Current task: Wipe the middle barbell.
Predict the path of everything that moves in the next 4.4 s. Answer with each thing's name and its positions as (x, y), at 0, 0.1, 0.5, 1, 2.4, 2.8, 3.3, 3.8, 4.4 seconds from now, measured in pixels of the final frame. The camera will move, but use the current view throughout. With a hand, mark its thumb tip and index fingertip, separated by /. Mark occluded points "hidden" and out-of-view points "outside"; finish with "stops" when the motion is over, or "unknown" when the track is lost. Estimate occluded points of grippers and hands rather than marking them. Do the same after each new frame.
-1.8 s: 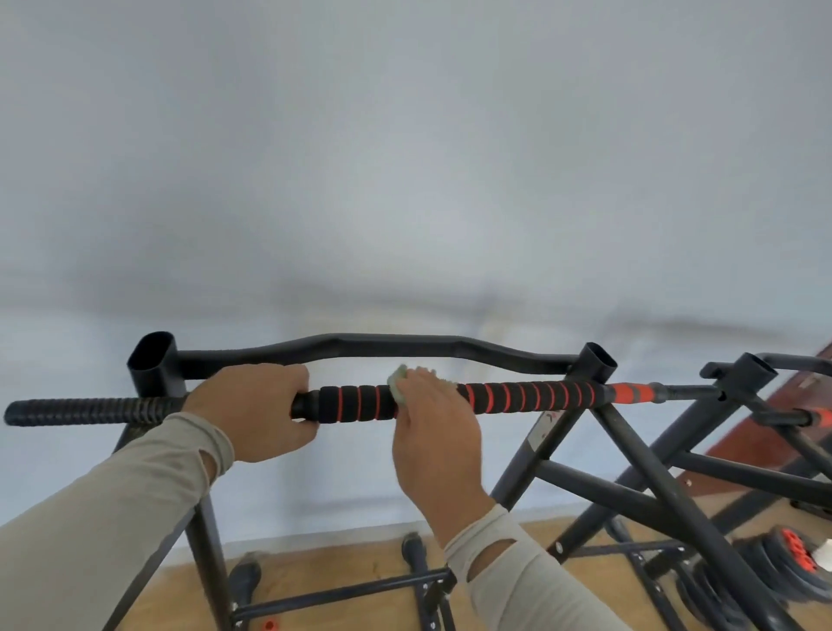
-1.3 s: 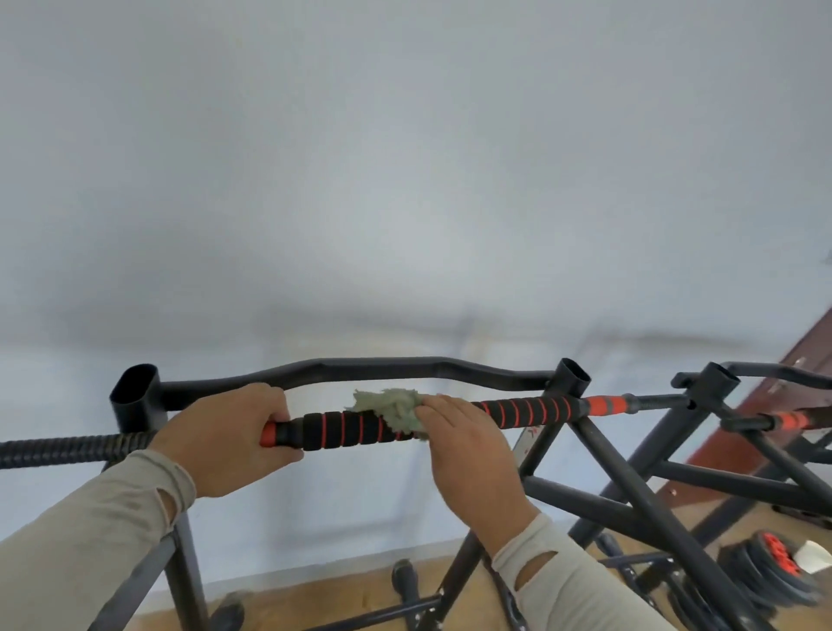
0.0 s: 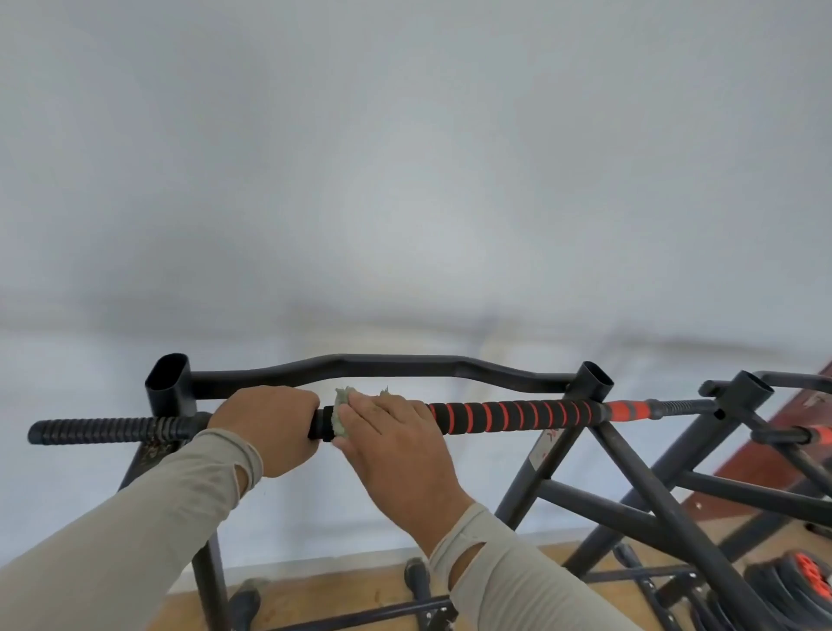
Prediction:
small green striped towel: (351, 406) (355, 405) (515, 427) (564, 390) (585, 395) (440, 399) (411, 403) (592, 396) (346, 401)
left hand: (317, 417)/(301, 426) (316, 419)/(305, 425) (315, 420)/(298, 428) (323, 436)/(302, 421) (335, 428)/(328, 407) (346, 439)/(313, 414) (329, 429)/(303, 420) (332, 438)/(306, 423) (334, 433)/(308, 427)
right hand: (339, 439)/(345, 411) (359, 441)/(357, 414) (552, 448)/(537, 432) (559, 397)/(552, 416) (602, 425)/(575, 392) (429, 420)/(423, 402) (441, 426)/(425, 407) (619, 422)/(605, 425) (337, 431)/(335, 414)

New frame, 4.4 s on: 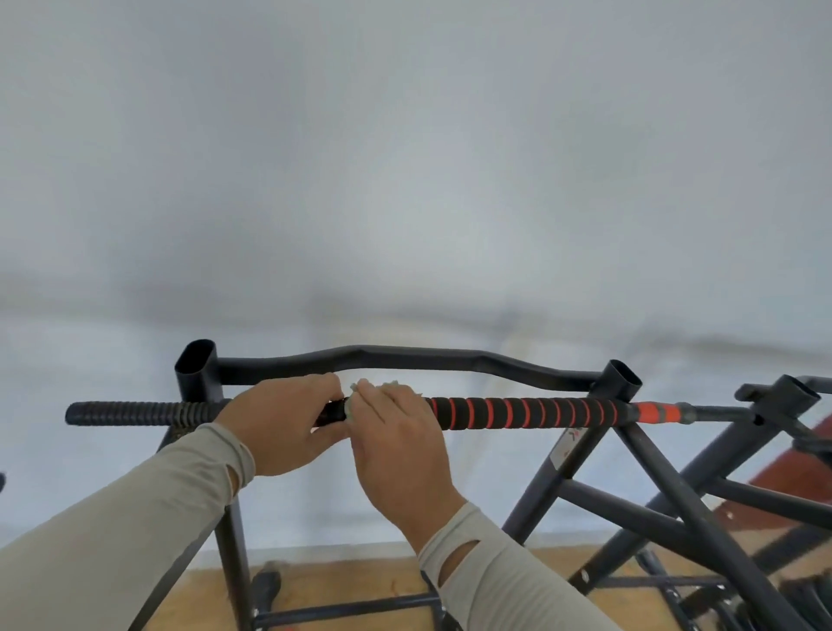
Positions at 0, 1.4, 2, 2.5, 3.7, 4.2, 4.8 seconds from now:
small green striped towel: (367, 392) (368, 389) (592, 394) (538, 390) (597, 395) (353, 395) (600, 394)
left hand: (354, 422)/(329, 415) (352, 423)/(336, 392) (353, 426)/(322, 411) (357, 433)/(342, 416) (351, 434)/(348, 404) (348, 428)/(331, 412) (343, 415)/(316, 416)
right hand: (357, 420)/(356, 404) (357, 422)/(349, 402) (633, 427)/(615, 408) (534, 400)/(522, 398) (607, 418)/(591, 406) (356, 419)/(347, 403) (637, 431)/(608, 408)

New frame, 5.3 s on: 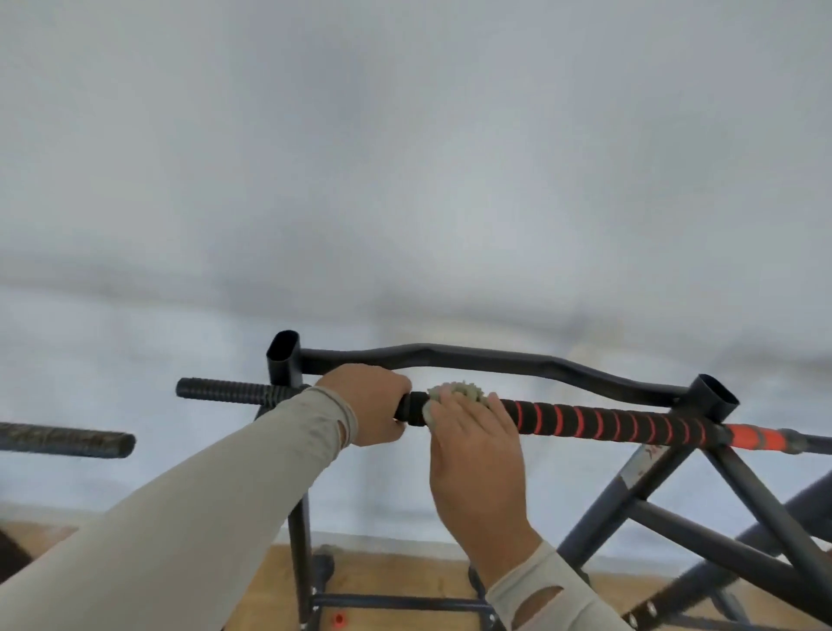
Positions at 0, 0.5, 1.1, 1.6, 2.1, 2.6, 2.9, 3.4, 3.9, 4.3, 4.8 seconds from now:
small green striped towel: (455, 393) (400, 384) (312, 370) (261, 410) (161, 406) (218, 423) (201, 413) (188, 439) (261, 413) (173, 409) (209, 408)
left hand: (400, 418)/(392, 411) (159, 355)/(169, 342) (177, 389)/(188, 388) (168, 400)/(186, 393) (156, 404)/(172, 389) (171, 405)/(179, 400) (167, 406)/(173, 399) (176, 399)/(177, 397) (172, 399)/(177, 391) (179, 396)/(179, 399) (170, 397)/(175, 394)
right hand: (436, 431)/(432, 409) (411, 379)/(382, 388) (331, 355)/(315, 364) (254, 415)/(265, 412) (167, 402)/(178, 398) (196, 396)/(217, 397) (192, 397)/(206, 392) (170, 402)/(183, 393) (254, 400)/(269, 386) (177, 414)/(174, 392) (200, 404)/(213, 387)

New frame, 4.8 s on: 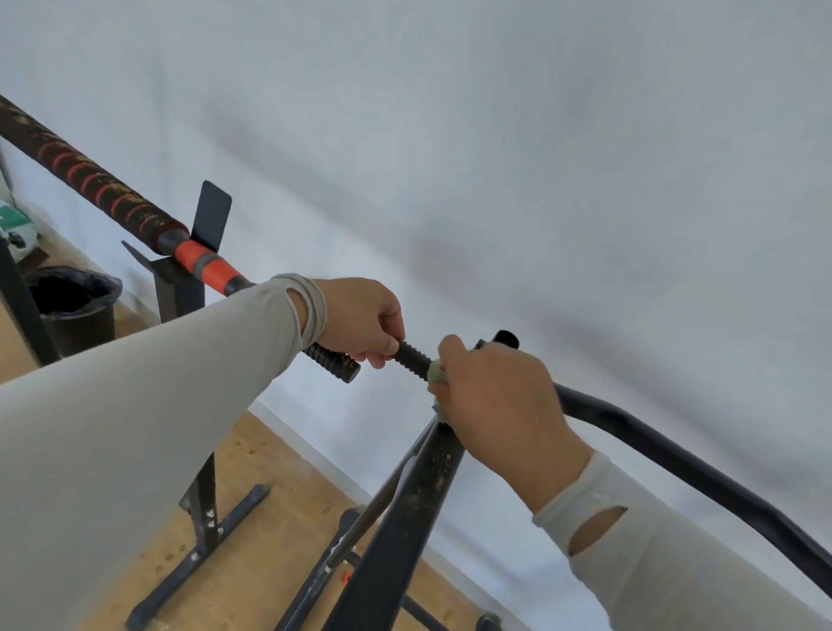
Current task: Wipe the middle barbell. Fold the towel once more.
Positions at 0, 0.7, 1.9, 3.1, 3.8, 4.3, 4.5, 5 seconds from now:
small green striped towel: (438, 379) (532, 470) hidden hidden outside outside outside outside
left hand: (397, 345)/(400, 344) (378, 365)/(391, 333) unknown
right hand: (430, 370)/(452, 362) (552, 437)/(582, 465) unknown

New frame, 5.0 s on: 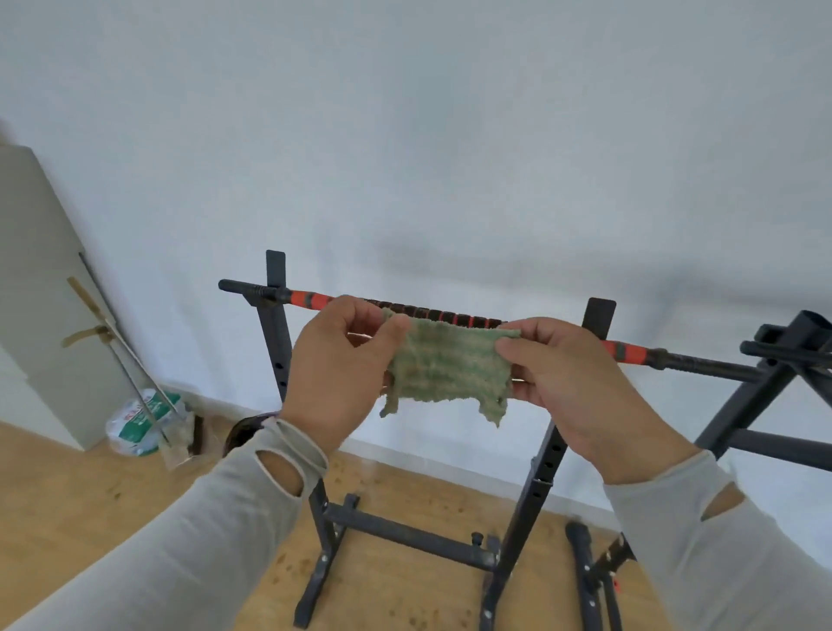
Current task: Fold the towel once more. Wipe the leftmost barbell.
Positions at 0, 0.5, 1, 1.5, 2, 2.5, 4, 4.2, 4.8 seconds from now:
small green striped towel: (449, 364) (455, 392) (456, 374) (446, 388) (452, 383) (443, 378) (775, 307) (695, 360) (665, 349)
left hand: (399, 311)/(389, 328) (390, 351)/(419, 326) (443, 348)/(432, 364) (438, 361)/(425, 372) (418, 371)/(424, 344) (412, 327)/(400, 348) (590, 323)/(577, 319) (599, 332)/(563, 341) (589, 329)/(561, 339)
right hand: (503, 347)/(491, 341) (483, 360)/(472, 352) (504, 343)/(501, 318) (464, 356)/(445, 335) (491, 342)/(491, 352) (529, 354)/(511, 359) (771, 315)/(763, 320) (690, 369)/(697, 372) (671, 340)/(666, 364)

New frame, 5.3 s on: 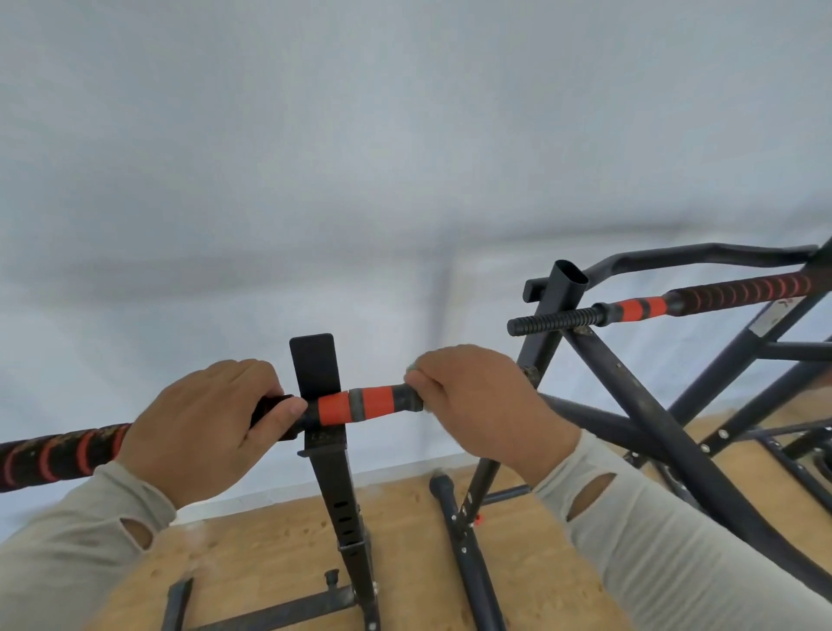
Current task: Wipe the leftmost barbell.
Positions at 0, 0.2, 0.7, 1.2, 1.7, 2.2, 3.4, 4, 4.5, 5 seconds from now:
small green striped towel: (413, 375) (444, 389) (516, 375) (522, 379) (505, 375) (485, 373) (451, 367) (473, 386) (521, 373) (482, 375)
left hand: (294, 400)/(268, 415) (300, 403)/(271, 414) (305, 419)/(267, 411) (297, 427)/(270, 414) (299, 418)/(271, 413) (303, 417)/(273, 413) stops
right hand: (416, 372)/(430, 397) (454, 386)/(468, 414) (497, 344)/(517, 358) (517, 356)/(507, 351) (515, 353)/(530, 384) (486, 346)/(493, 381) (446, 385)/(439, 385) (463, 365)/(472, 385) (511, 360)/(509, 365) (505, 395)/(496, 391)

